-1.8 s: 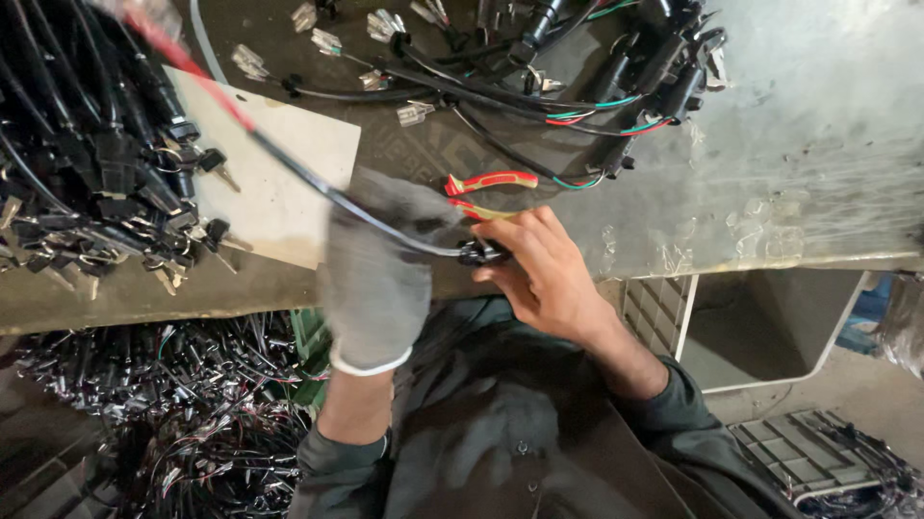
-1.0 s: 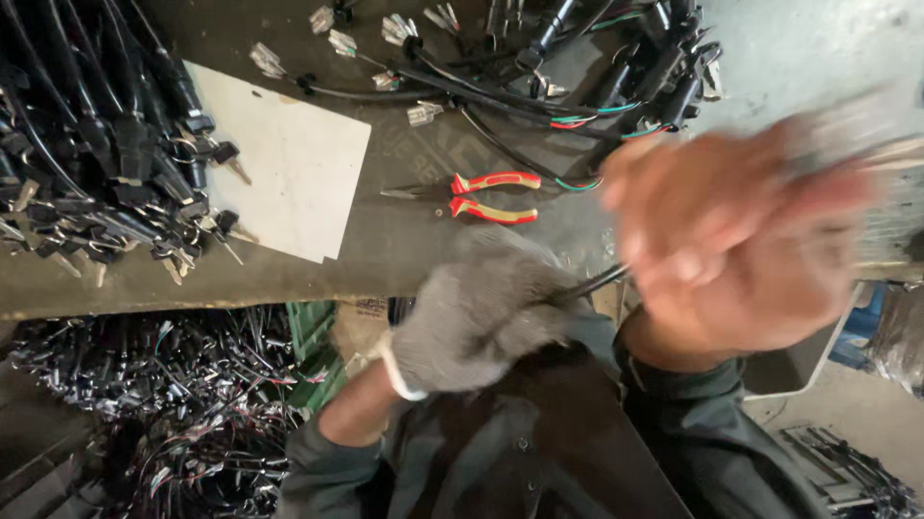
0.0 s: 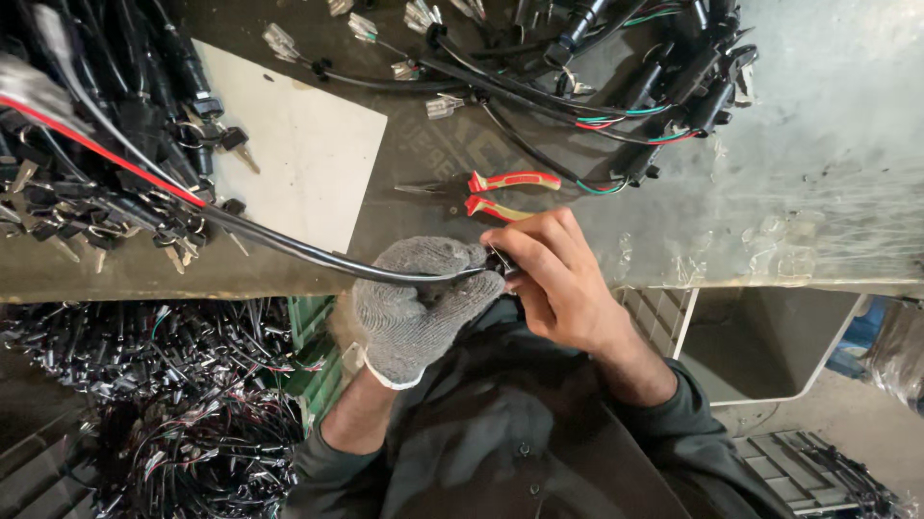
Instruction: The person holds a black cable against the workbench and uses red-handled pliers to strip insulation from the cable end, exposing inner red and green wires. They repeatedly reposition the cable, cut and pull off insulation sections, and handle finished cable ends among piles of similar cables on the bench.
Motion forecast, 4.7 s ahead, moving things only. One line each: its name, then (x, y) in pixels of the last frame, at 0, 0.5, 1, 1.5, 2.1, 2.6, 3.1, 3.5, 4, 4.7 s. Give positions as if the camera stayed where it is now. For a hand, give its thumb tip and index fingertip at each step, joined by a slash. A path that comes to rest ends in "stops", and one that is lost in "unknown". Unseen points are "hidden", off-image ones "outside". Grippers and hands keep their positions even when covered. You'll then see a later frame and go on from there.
red-handled pliers: (482, 193) (482, 193) (482, 193) (482, 193) (479, 189) (515, 261) (511, 261) (528, 271) (520, 267) (500, 233)
black cable with key switch: (368, 272) (411, 220) (431, 216) (468, 193) (471, 169) (560, 232) (514, 193) (526, 198) (534, 191) (525, 166)
left hand: (491, 284)/(463, 256) (489, 279)/(478, 242) (505, 293)/(512, 245) (485, 256)/(498, 221) (441, 266)/(459, 240) (464, 292)/(471, 226) (495, 315)/(458, 230) (490, 295)/(458, 245) (495, 303)/(465, 227) (469, 258)/(431, 182)
right hand: (515, 274)/(499, 235) (512, 276)/(495, 246) (501, 287)/(484, 284) (499, 257)/(501, 212) (482, 224)/(498, 177) (492, 260)/(510, 238) (506, 267)/(509, 233) (519, 275)/(540, 250) (504, 268)/(525, 255) (495, 250)/(515, 218)

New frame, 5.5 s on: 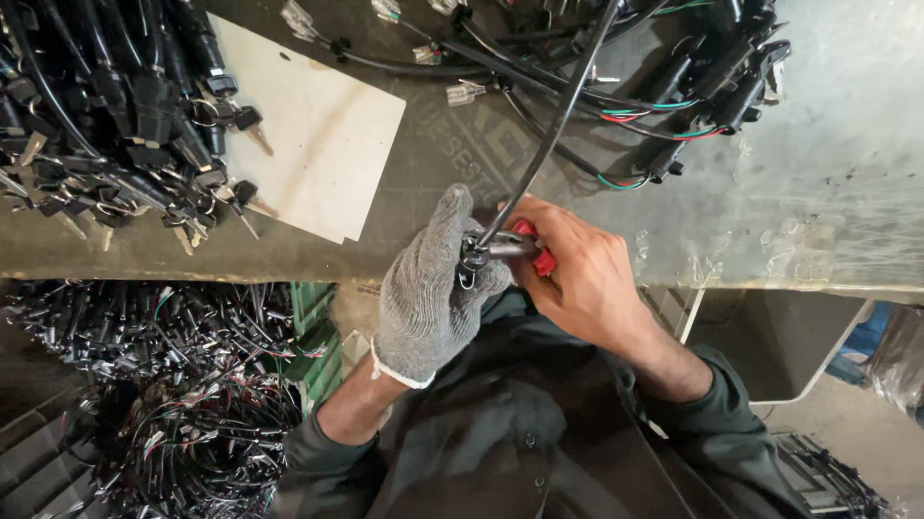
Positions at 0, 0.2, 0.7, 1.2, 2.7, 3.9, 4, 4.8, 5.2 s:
red-handled pliers: (525, 247) (526, 249) hidden hidden (559, 205) stops
black cable with key switch: (530, 173) (535, 168) (604, 240) (604, 242) (271, 49) stops
black cable with key switch: hidden hidden hidden hidden (816, 16) (461, 237) (607, 306) (392, 233) (379, 263)
left hand: (505, 275)/(453, 193) (497, 259)/(462, 188) (518, 324)/(531, 238) (501, 324)/(518, 247) (565, 259)/(557, 183) (487, 252)/(509, 231) (586, 329)/(593, 272) (474, 247)/(466, 223) (503, 279)/(470, 237)
right hand: (521, 262)/(518, 220) (519, 260)/(527, 226) (478, 237)/(522, 228) (485, 244)/(519, 227) (828, 71)/(875, 23) (600, 317)/(592, 241) (726, 321)/(662, 249) (513, 244)/(490, 224) (516, 263)/(507, 221)

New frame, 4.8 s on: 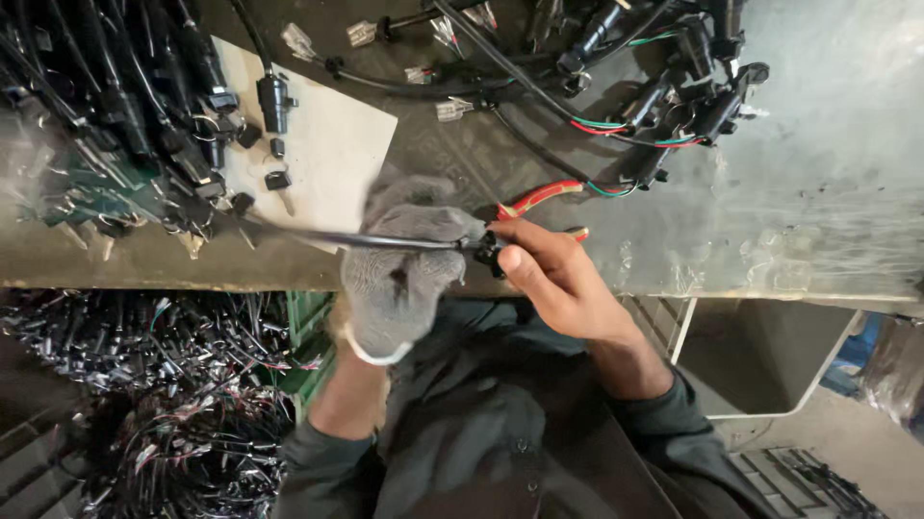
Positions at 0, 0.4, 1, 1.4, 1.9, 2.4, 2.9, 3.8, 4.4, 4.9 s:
red-handled pliers: (517, 211) (517, 211) (517, 211) (517, 211) (517, 211) (602, 220) (523, 260) (528, 263) (527, 271) (509, 263)
black cable with key switch: (383, 242) (370, 271) (426, 219) (409, 320) (441, 160) (512, 181) (539, 202) (529, 193) (576, 253) (537, 198)
left hand: (458, 255)/(451, 232) (488, 286)/(455, 246) (515, 285)/(526, 228) (497, 359)/(509, 325) (456, 248)/(474, 203) (472, 276)/(486, 248) (491, 304)/(466, 217) (471, 277)/(463, 234) (506, 347)/(519, 261) (483, 293)/(460, 210)
right hand: (500, 254)/(479, 235) (501, 271)/(492, 232) (505, 267)/(502, 274) (498, 344)/(494, 341) (468, 316)/(496, 226) (599, 274)/(567, 243) (480, 249)/(522, 230) (527, 270)/(537, 252) (476, 281)/(516, 259) (503, 271)/(522, 247)

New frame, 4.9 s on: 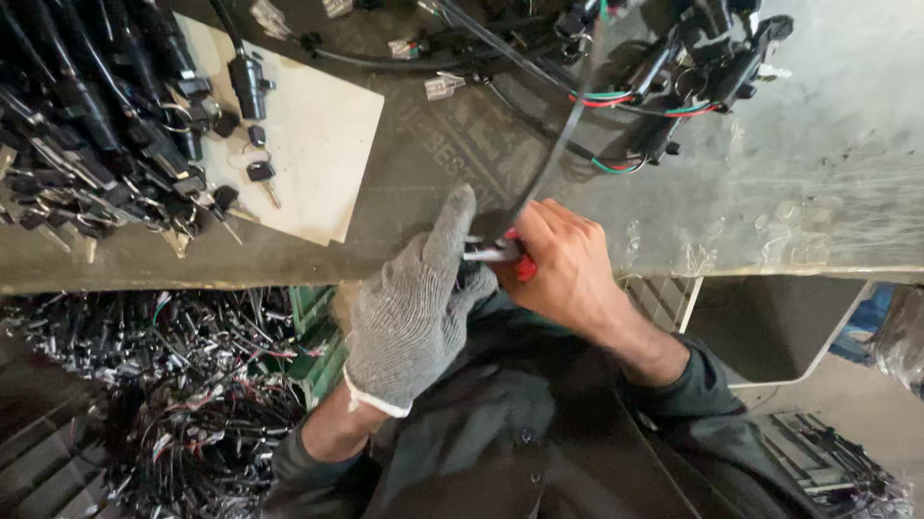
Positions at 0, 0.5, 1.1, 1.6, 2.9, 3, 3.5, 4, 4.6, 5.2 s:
red-handled pliers: (510, 252) (505, 195) stops
black cable with key switch: (537, 180) (87, 115) (172, 31) stops
black cable with key switch: (531, 69) (531, 69) (680, 138) (500, 327) (414, 178) (374, 216) (381, 255) (396, 228) (439, 167) (435, 212)
left hand: (482, 284)/(454, 198) (184, 146)/(44, 110) (548, 251)/(555, 216) (534, 251)/(542, 225) (464, 234)/(468, 195) (491, 241)/(479, 213) (503, 268)/(471, 239) (500, 258)/(472, 222) (499, 251)/(473, 189) (512, 298)/(523, 254)
right hand: (504, 258)/(523, 233) (545, 133)/(584, 61) (669, 171)/(626, 176) (515, 339)/(524, 323) (485, 264)/(479, 206) (509, 259)/(497, 209) (523, 256)/(504, 217) (516, 257)/(506, 217) (525, 252)/(518, 216) (514, 286)/(487, 261)

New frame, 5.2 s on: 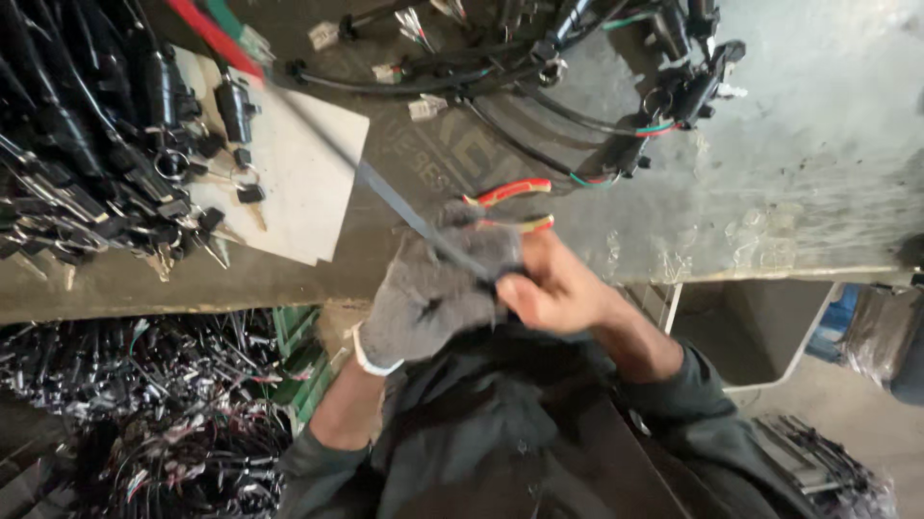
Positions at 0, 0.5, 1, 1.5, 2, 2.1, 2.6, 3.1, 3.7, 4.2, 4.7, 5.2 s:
red-handled pliers: (491, 206) (491, 206) (482, 232) (515, 264) (505, 263) (504, 266) (519, 277) (523, 273) (513, 271) (528, 278) (536, 277) (505, 224)
black cable with key switch: (423, 228) (448, 181) (503, 187) (561, 237) (515, 208) (505, 197) (544, 214) (531, 193) (546, 189) (585, 263) (589, 262) (291, 261)
left hand: (501, 309)/(510, 266) (493, 261)/(501, 244) (440, 276)/(449, 256) (504, 339)/(478, 227) (491, 318)/(447, 216) (490, 305)/(449, 226) (506, 323)/(467, 247) (476, 284)/(459, 236) (491, 295)/(466, 224) (497, 339)/(510, 261) (518, 349)/(526, 255) (309, 237)/(324, 223)
right hand: (502, 298)/(475, 275) (517, 245)/(519, 213) (479, 246)/(483, 193) (491, 268)/(496, 228) (489, 263)/(504, 236) (492, 273)/(493, 240) (493, 269)/(517, 252) (515, 269)/(536, 258) (496, 263)/(521, 252) (471, 270)/(507, 254) (475, 258)/(510, 248) (487, 252)/(509, 194)

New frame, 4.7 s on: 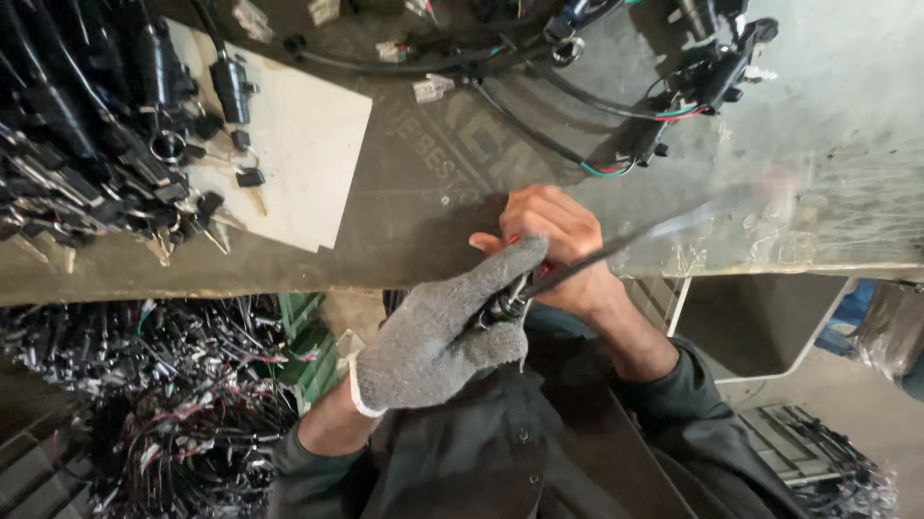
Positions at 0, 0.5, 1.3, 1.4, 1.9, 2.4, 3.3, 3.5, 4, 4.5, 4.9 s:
red-handled pliers: (543, 268) (512, 213) (526, 209) stops
black cable with key switch: (599, 255) (288, 249) (182, 32) stops
black cable with key switch: (609, 108) (609, 108) (712, 190) (795, 190) (450, 321) (583, 349) (380, 277) (370, 279) (395, 214) (400, 199) (421, 193)
left hand: (522, 343)/(533, 247) (305, 226)/(323, 210) (608, 316)/(598, 227) (573, 312)/(572, 255) (432, 286)/(459, 236) (583, 402)/(583, 377) (485, 270)/(477, 236) (482, 285)/(466, 256) (499, 278)/(483, 238) (490, 265)/(470, 218) (489, 273)/(493, 220)
right hand: (480, 247)/(517, 238) (493, 241)/(517, 181) (743, 210)/(694, 223) (791, 239)/(724, 242) (491, 347)/(502, 329) (839, 471)/(665, 452) (503, 267)/(502, 222) (505, 267)/(500, 226) (505, 269)/(502, 226) (503, 268)/(503, 225) (502, 260)/(489, 231)

